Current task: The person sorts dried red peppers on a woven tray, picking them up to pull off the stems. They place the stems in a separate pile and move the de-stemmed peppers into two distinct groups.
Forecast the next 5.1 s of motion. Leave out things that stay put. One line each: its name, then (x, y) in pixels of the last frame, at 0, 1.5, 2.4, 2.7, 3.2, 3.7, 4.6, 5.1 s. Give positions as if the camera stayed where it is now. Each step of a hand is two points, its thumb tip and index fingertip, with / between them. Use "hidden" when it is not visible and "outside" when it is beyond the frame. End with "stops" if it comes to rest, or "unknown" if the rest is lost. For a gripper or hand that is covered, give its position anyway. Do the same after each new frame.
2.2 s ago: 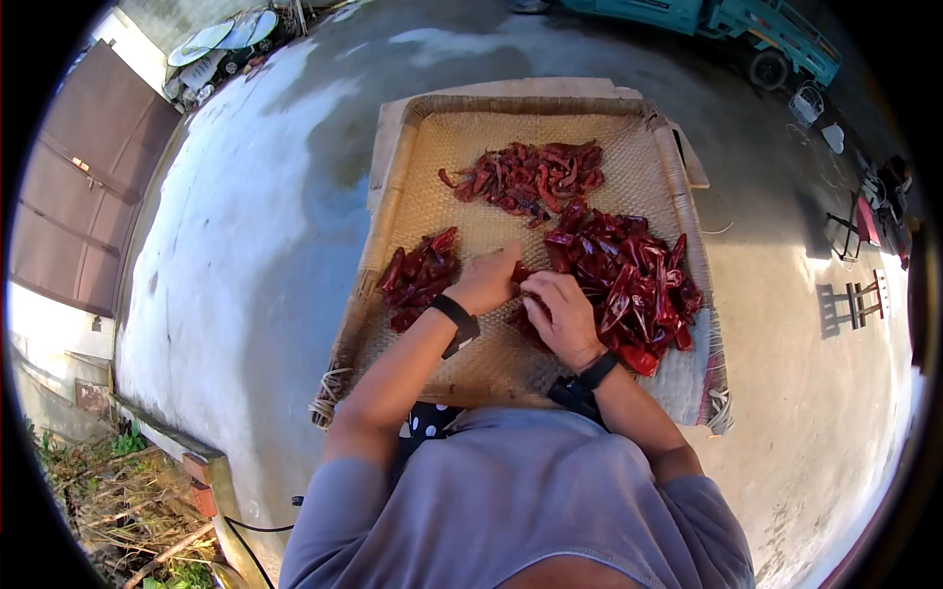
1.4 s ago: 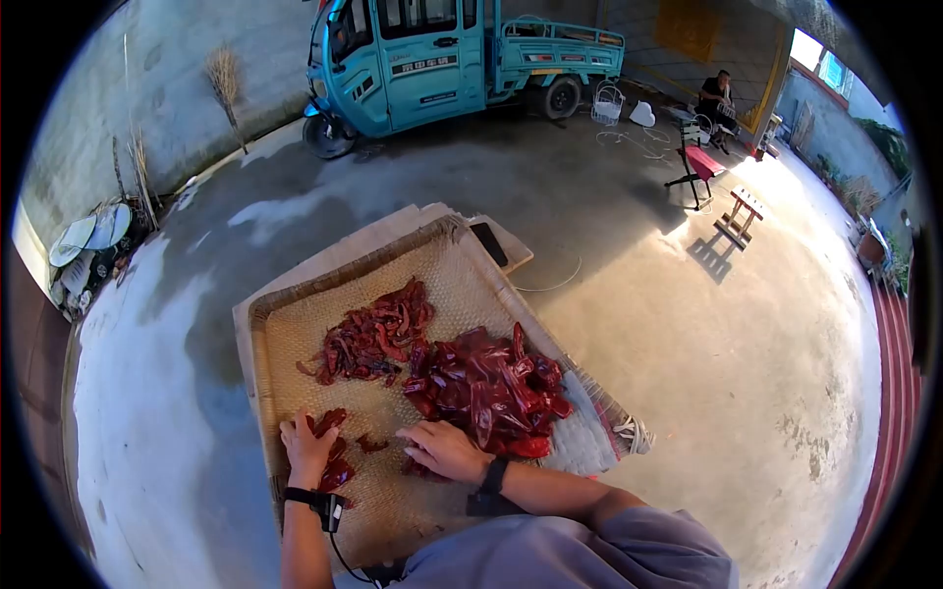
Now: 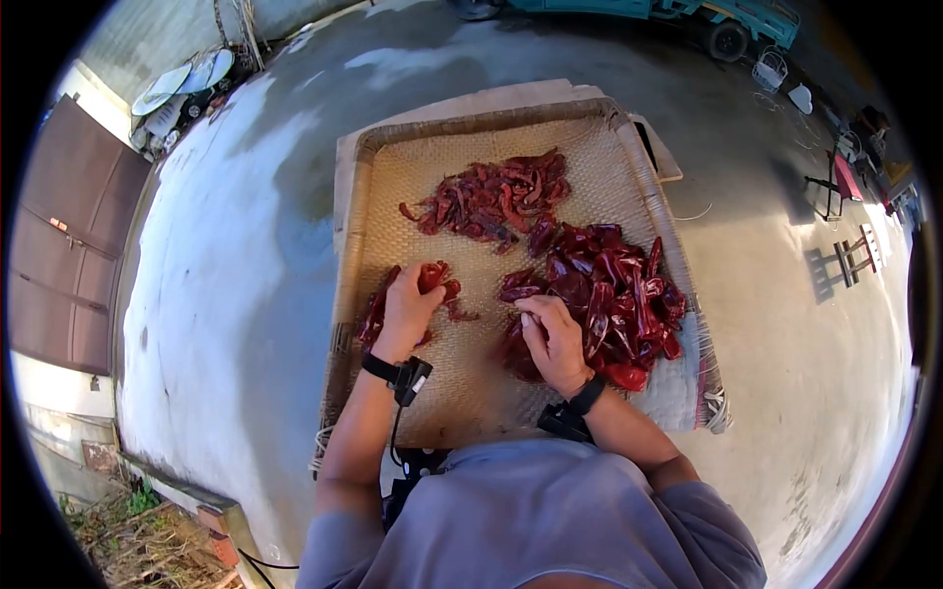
long dark red pepper: hidden (535, 239) (545, 235) (473, 268) (418, 345) (413, 349) hidden hidden
dried red pepper: hidden hidden hidden hidden hidden (486, 342) (431, 349) (401, 353)
left hand: (444, 292)/(431, 271) (410, 285)/(396, 260) (532, 267)/(540, 252) (465, 304)/(464, 289) (424, 375)/(422, 354) (481, 357)/(470, 343) (435, 373)/(426, 359) (393, 359)/(391, 334)
right hand: (526, 319)/(523, 305) (531, 315)/(534, 292) (523, 322)/(521, 301) (531, 317)/(530, 295) (528, 341)/(502, 325) (506, 348)/(495, 332) (516, 363)/(505, 341) (520, 348)/(514, 327)

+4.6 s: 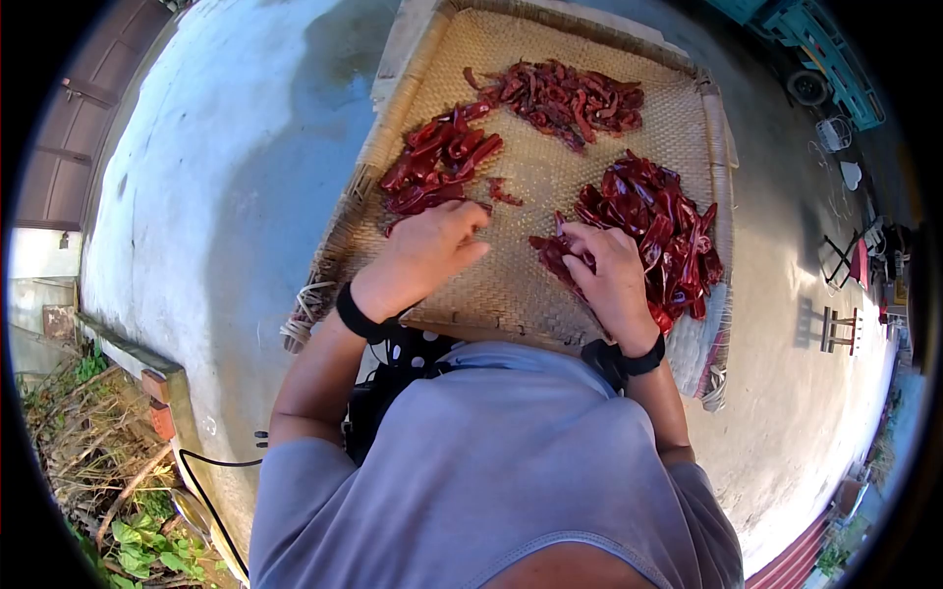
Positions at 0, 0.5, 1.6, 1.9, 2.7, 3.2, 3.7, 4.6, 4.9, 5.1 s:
dried red pepper: (481, 217) (444, 211) hidden hidden hidden hidden hidden hidden hidden hidden
broad red pepper: hidden hidden (467, 224) (409, 218) hidden hidden hidden hidden hidden hidden
long red pepper: hidden (594, 301) (594, 301) (590, 295) (518, 250) (421, 211) hidden hidden hidden hidden
wrinkled dark red pepper: hidden hidden hidden hidden hidden hidden hidden (621, 293) (586, 289) (545, 266)
left hand: (482, 244)/(474, 225) (434, 215)/(439, 187) (447, 225)/(442, 215) (381, 217)/(372, 209) (512, 250)/(510, 235) (410, 215)/(403, 202) (498, 257)/(508, 215) (505, 254)/(513, 222) (572, 300)/(590, 268) (534, 261)/(541, 241)
right hand: (570, 262)/(570, 234) (574, 248)/(576, 223) (605, 277)/(605, 256) (596, 314)/(597, 293) (532, 273)/(523, 248) (653, 283)/(642, 264) (642, 263)/(647, 246) (624, 304)/(629, 285) (596, 307)/(597, 280) (638, 284)/(649, 257)

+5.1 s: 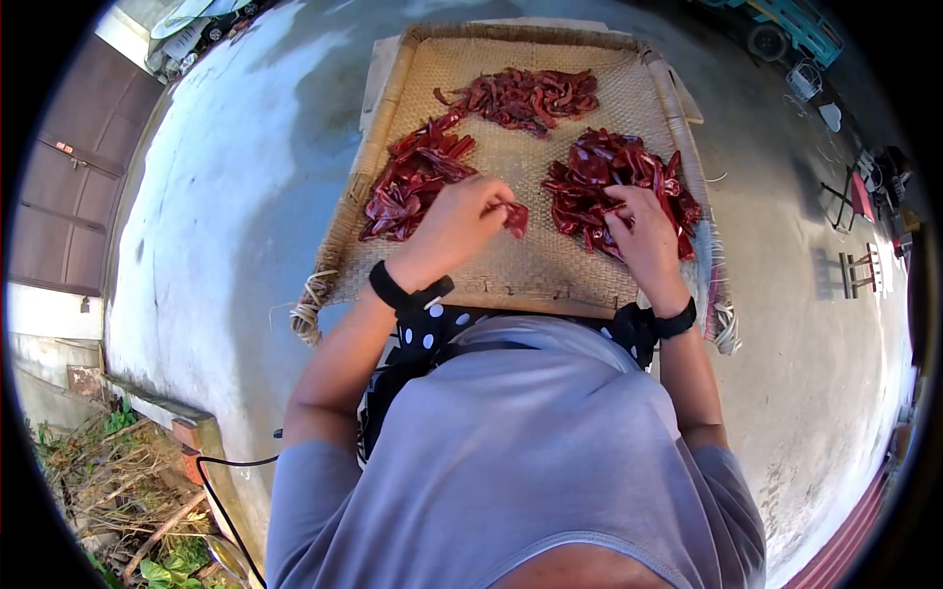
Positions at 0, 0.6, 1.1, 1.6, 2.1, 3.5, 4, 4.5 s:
dried red pepper: hidden (634, 198) (535, 218) (418, 175) hidden hidden hidden hidden
glossy red pepper: hidden (626, 270) (625, 268) (623, 267) (597, 254) (430, 214) (430, 214) hidden
broad red pepper: hidden hidden hidden hidden hidden (610, 229) (608, 204) hidden
slender red pepper: hidden hidden hidden hidden hidden (525, 406) (525, 406) (469, 279)
left hand: (502, 214)/(504, 198) (450, 199)/(457, 182) (524, 229)/(530, 204) (408, 190)/(402, 157) (542, 264)/(549, 229) (497, 274)/(491, 268) (541, 262)/(543, 233) (475, 227)/(470, 224)
right hand: (608, 222)/(610, 194) (628, 212)/(639, 185) (587, 221)/(595, 201) (632, 278)/(632, 259) (610, 267)/(604, 247) (635, 255)/(626, 223) (631, 233)/(630, 206) (581, 264)/(579, 243)

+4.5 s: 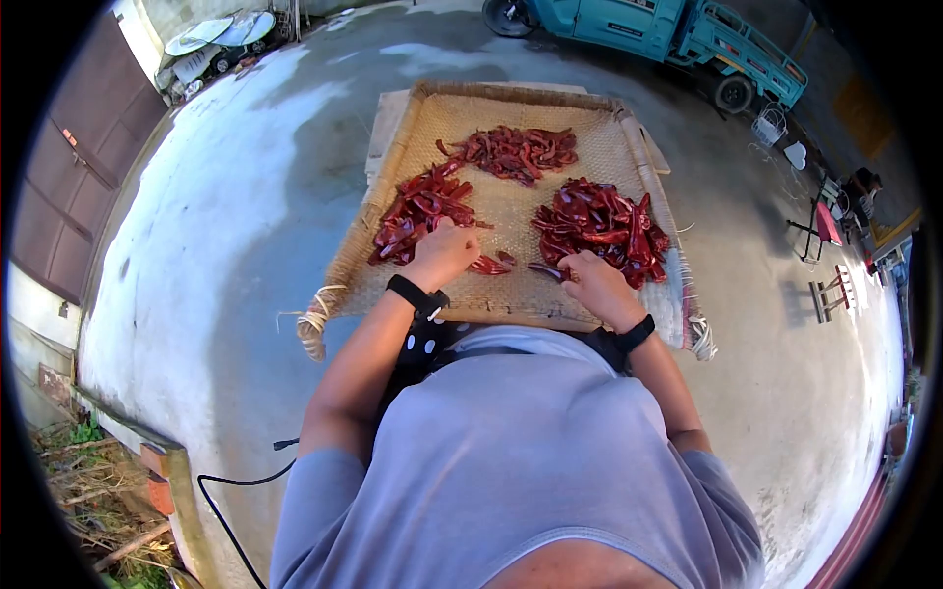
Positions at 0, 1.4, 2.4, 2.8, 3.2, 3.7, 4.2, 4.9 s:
slender red pepper: (488, 267) (455, 259) hidden hidden hidden hidden hidden hidden
dark red pepper: hidden (534, 233) (496, 223) (488, 215) hidden hidden hidden hidden
short dark red pepper: hidden hidden hidden hidden (533, 234) (511, 217) (516, 214) (490, 215)
left hand: (475, 252)/(470, 251) (496, 217)/(504, 216) (492, 219)/(486, 208) (481, 236)/(479, 226) (517, 233)/(514, 227) (502, 253)/(505, 232) (469, 203)/(469, 182) (476, 238)/(483, 207)
right hand: (568, 285)/(565, 267) (550, 235)/(548, 221) (496, 232)/(504, 226) (492, 242)/(496, 233) (532, 213)/(534, 214) (525, 235)/(533, 224) (508, 219)/(513, 208) (506, 234)/(504, 227)

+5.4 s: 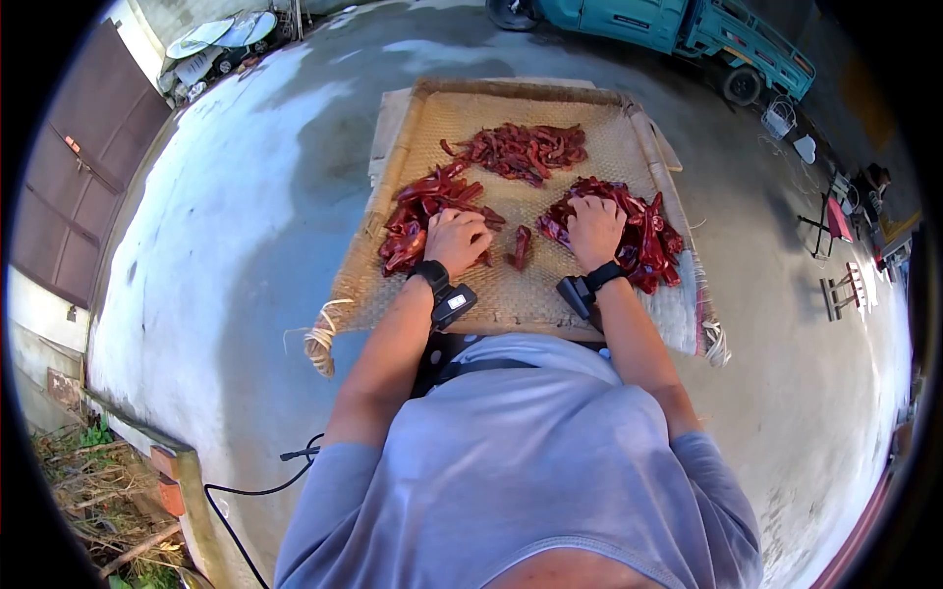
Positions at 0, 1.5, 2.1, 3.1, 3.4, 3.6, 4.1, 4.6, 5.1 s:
dried red pepper: hidden hidden hidden hidden hidden (557, 204) (526, 201) (516, 201) (498, 199)
left hand: (485, 241)/(487, 232) (543, 247)/(546, 230) (540, 235)/(555, 209) (459, 203)/(464, 187) (515, 227)/(520, 210) (535, 230)/(531, 195) (533, 220)/(525, 191) (483, 214)/(482, 188) (500, 250)/(493, 214)
right hand: (576, 216)/(575, 203) (604, 410)/(554, 435) (595, 408)/(555, 447) (580, 219)/(579, 210) (578, 230)/(577, 217) (576, 211)/(574, 201) (538, 221)/(534, 214) (534, 222)/(527, 204) (526, 221)/(521, 197)

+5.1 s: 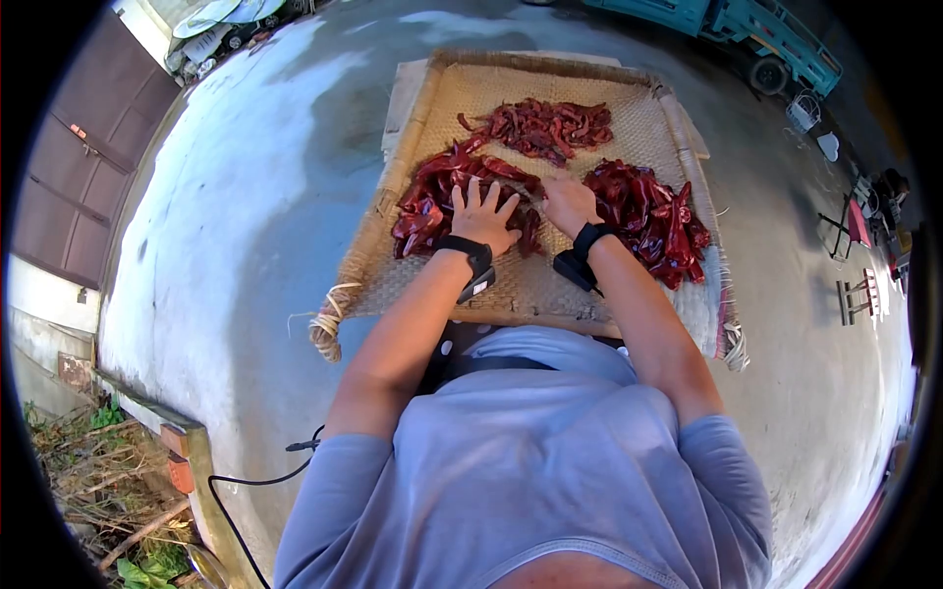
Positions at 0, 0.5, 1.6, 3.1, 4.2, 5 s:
left hand: (519, 234)/(513, 195) (524, 246)/(517, 194) (534, 236)/(537, 214) (522, 232)/(524, 185) (528, 235)/(533, 209) (501, 201)/(513, 180)
right hand: (547, 204)/(543, 178) (587, 207)/(586, 196) (571, 226)/(576, 214) (596, 197)/(597, 180) (576, 208)/(576, 185) (581, 217)/(588, 199)

